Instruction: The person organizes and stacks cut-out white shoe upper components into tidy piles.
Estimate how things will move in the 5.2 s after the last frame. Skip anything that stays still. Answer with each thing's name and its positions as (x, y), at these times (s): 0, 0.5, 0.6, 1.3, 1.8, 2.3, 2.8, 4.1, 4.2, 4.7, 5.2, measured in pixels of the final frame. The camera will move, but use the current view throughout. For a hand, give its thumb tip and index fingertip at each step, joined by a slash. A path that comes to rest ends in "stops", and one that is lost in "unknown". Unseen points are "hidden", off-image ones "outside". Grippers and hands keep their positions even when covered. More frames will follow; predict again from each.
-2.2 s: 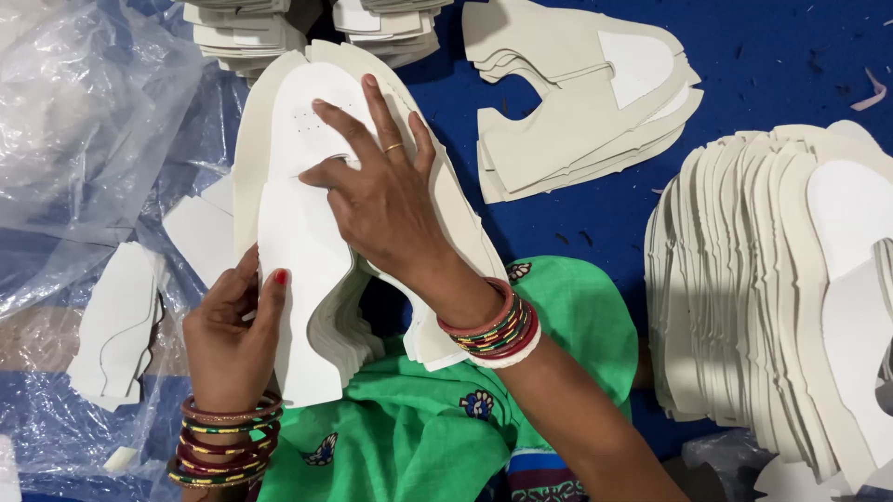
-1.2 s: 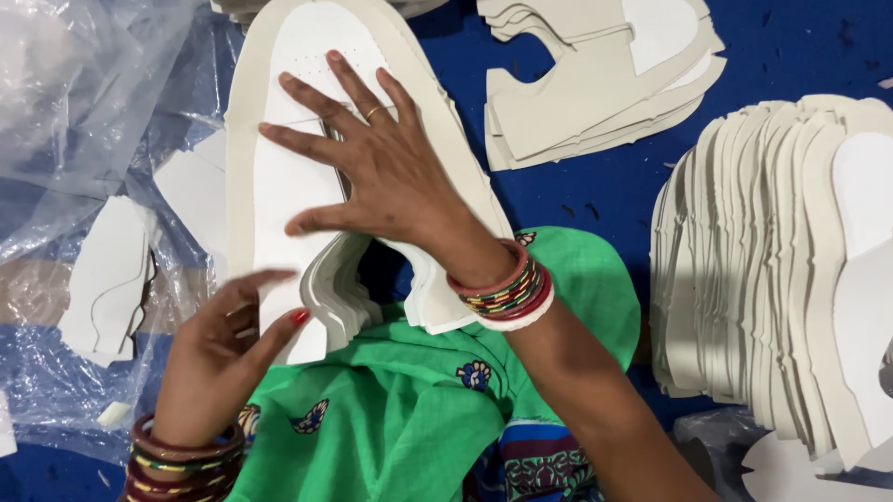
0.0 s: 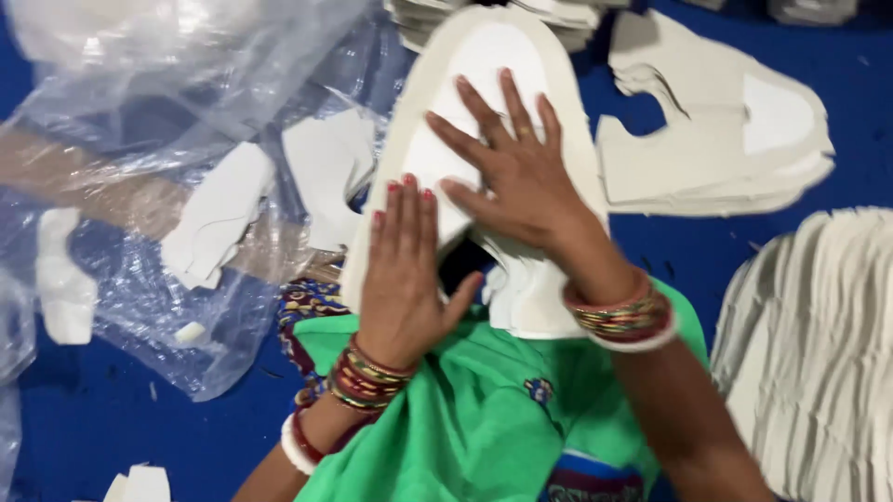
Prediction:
white shoe side panel: (427, 188) (431, 223) (438, 208) stops
white shoe side panel: (219, 209) (219, 209) (219, 209) (219, 209) (219, 209) (254, 195) (257, 192) (194, 207) (203, 194) (666, 190) (554, 216)
left hand: (478, 273)/(426, 192) (468, 369)/(459, 286) (434, 379)/(445, 339) (218, 230)/(174, 211) (199, 249)/(187, 250) (203, 288)/(179, 272) (236, 284)/(165, 256) (121, 274)/(176, 178) (154, 226)/(156, 145) (497, 158)/(524, 25) (475, 203)/(487, 76)
right hand: (441, 190)/(431, 117) (392, 147)/(386, 81) (391, 151)/(387, 88) (386, 141)/(381, 80) (389, 126)/(386, 66) (194, 279)/(183, 240) (207, 268)/(202, 249) (321, 248)/(311, 250) (409, 306)/(401, 279) (732, 196)/(735, 163) (567, 193)/(588, 169)

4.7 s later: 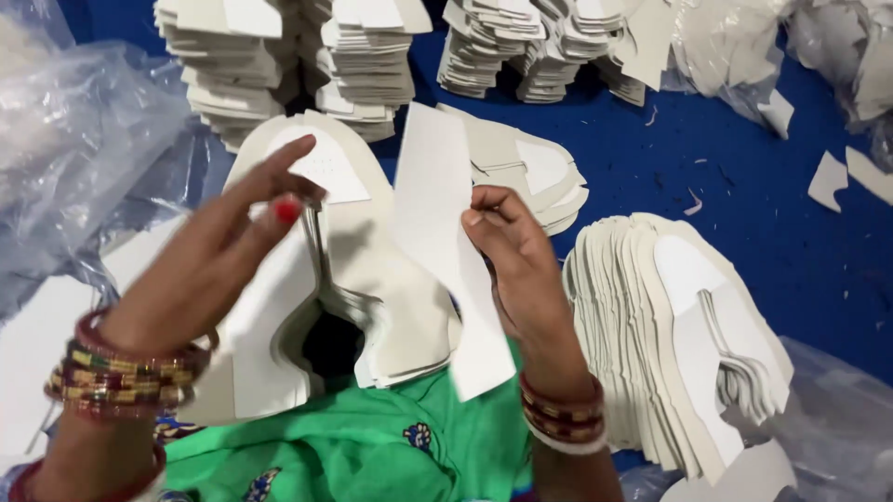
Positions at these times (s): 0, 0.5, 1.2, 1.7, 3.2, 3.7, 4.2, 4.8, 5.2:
white shoe side panel: (446, 230) (382, 269) (386, 261) (384, 267) (376, 276) (378, 273) (376, 270) (376, 267) (356, 268)
left hand: (309, 224)/(308, 141) (314, 270)/(299, 177) (302, 262)/(313, 192) (308, 252)/(324, 197) (315, 255)/(321, 209) (334, 261)/(325, 211) (332, 259)/(324, 209) (348, 270)/(322, 203) (341, 267)/(319, 205)
right hand: (463, 219)/(462, 202) (385, 248)/(397, 230) (390, 247)/(405, 227) (388, 247)/(403, 229) (366, 253)/(390, 227) (406, 343)/(405, 303) (406, 353)/(407, 305) (406, 334)/(424, 323) (359, 338)/(369, 270)

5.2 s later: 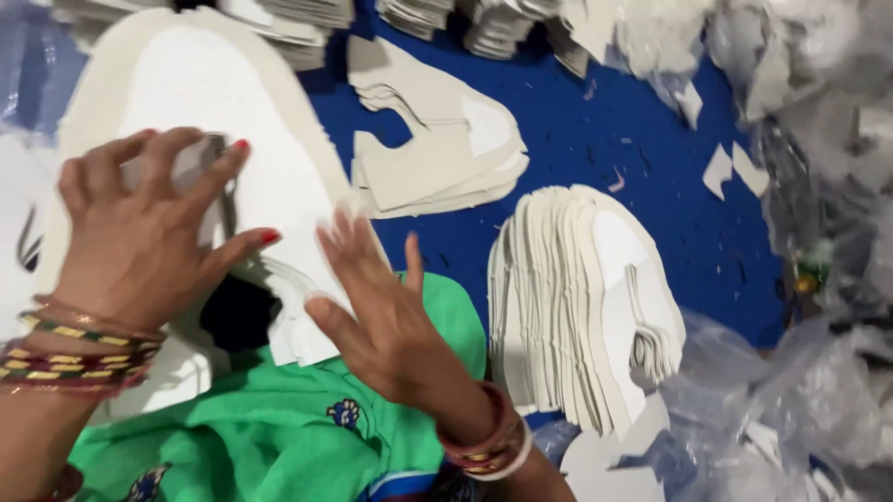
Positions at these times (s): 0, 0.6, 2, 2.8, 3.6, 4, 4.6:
white shoe side panel: (289, 237) (307, 231) hidden hidden hidden hidden hidden
beige shoe upper with white toe: (444, 131) (427, 127) (206, 199) (209, 198) (233, 174) stops
left hand: (268, 235)/(238, 152) (272, 220)/(238, 142) (18, 272)/(20, 201) (20, 263)/outside outside outside outside
right hand: (298, 329)/(307, 242) (440, 148)/(482, 155) (298, 149)/(312, 95) (143, 142)/(122, 55) outside outside outside

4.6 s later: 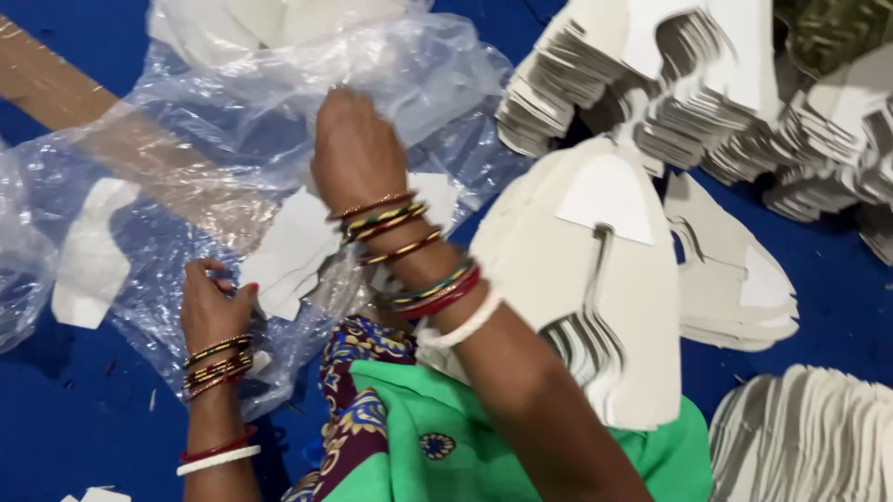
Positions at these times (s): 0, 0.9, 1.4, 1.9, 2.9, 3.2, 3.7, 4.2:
white shoe side panel: (335, 188) (488, 257) (518, 297) (529, 295) (553, 291) (534, 294) (535, 293) (549, 298)
left hand: (257, 287)/(222, 271) (467, 268)/(466, 237) (514, 311)/(499, 262) (519, 308)/(503, 242) (520, 309)/(506, 244) (476, 332)/(460, 253) (457, 371)/(462, 329) (488, 371)/(484, 334)
right hand: (333, 131)/(334, 117) (670, 313)/(665, 286) (601, 246)/(618, 204) (596, 246)/(617, 204) (589, 257)/(594, 204) (548, 268)/(560, 216) (547, 263)/(549, 215) (548, 262)/(548, 215)

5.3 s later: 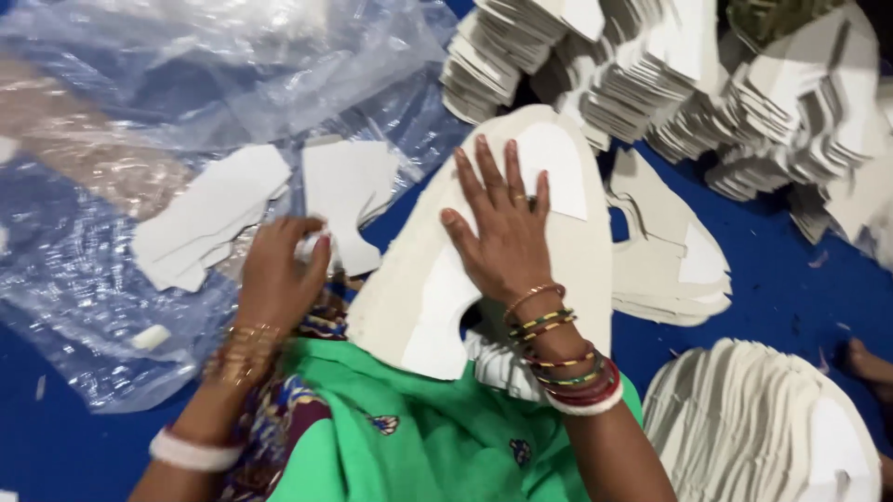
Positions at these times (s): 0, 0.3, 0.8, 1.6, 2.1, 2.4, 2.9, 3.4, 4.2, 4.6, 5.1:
white shoe side panel: (346, 192) (346, 192) (344, 190) (652, 269) (573, 309) (567, 303) (567, 299) (572, 298) (568, 297) (581, 288) (590, 308)
left hand: (324, 243)/(318, 227) (259, 213)/(224, 178) (356, 234)/(316, 212) (518, 315)/(527, 281) (520, 236)/(554, 216) (520, 234)/(553, 216) (521, 240)/(562, 217) (536, 296)/(554, 216) (536, 298)/(555, 216) (554, 291)/(572, 215) (607, 319)/(611, 222)
right hand: (442, 213)/(456, 150) (444, 212)/(457, 153) (454, 210)/(460, 150) (662, 287)/(657, 250) (587, 308)/(594, 279) (581, 305)/(590, 276) (574, 306)/(589, 274) (563, 315)/(615, 260) (556, 394)/(574, 360) (513, 343)/(570, 279) (630, 329)/(633, 320)

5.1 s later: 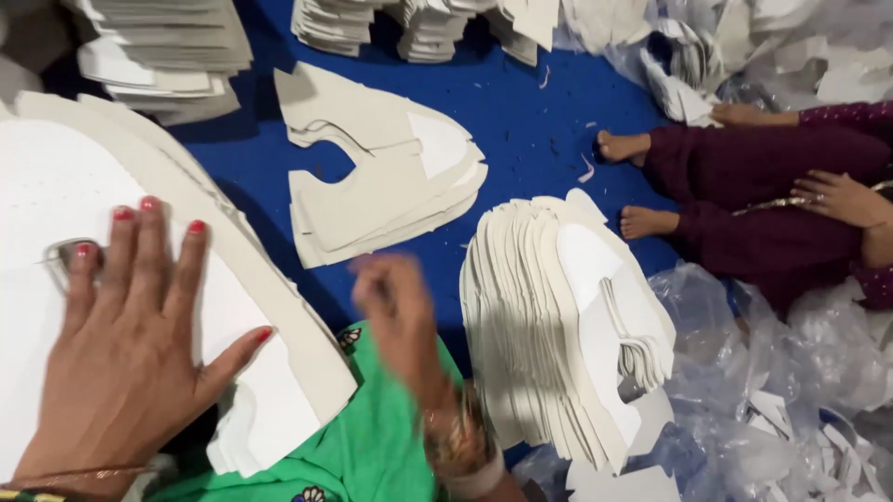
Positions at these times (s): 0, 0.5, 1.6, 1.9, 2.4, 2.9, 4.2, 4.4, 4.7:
beige shoe upper with white toe: (388, 158) (393, 154) (70, 336) (113, 316) stops
white shoe side panel: outside outside outside outside outside outside outside outside (249, 311)
left hand: (269, 336)/(196, 223) (287, 317)/(182, 199) outside outside outside outside outside outside outside
right hand: (360, 284)/(364, 269) (410, 183)/(458, 186) (173, 253)/(173, 195) (184, 263)/(176, 192) outside outside outside outside (174, 382)/(188, 305)

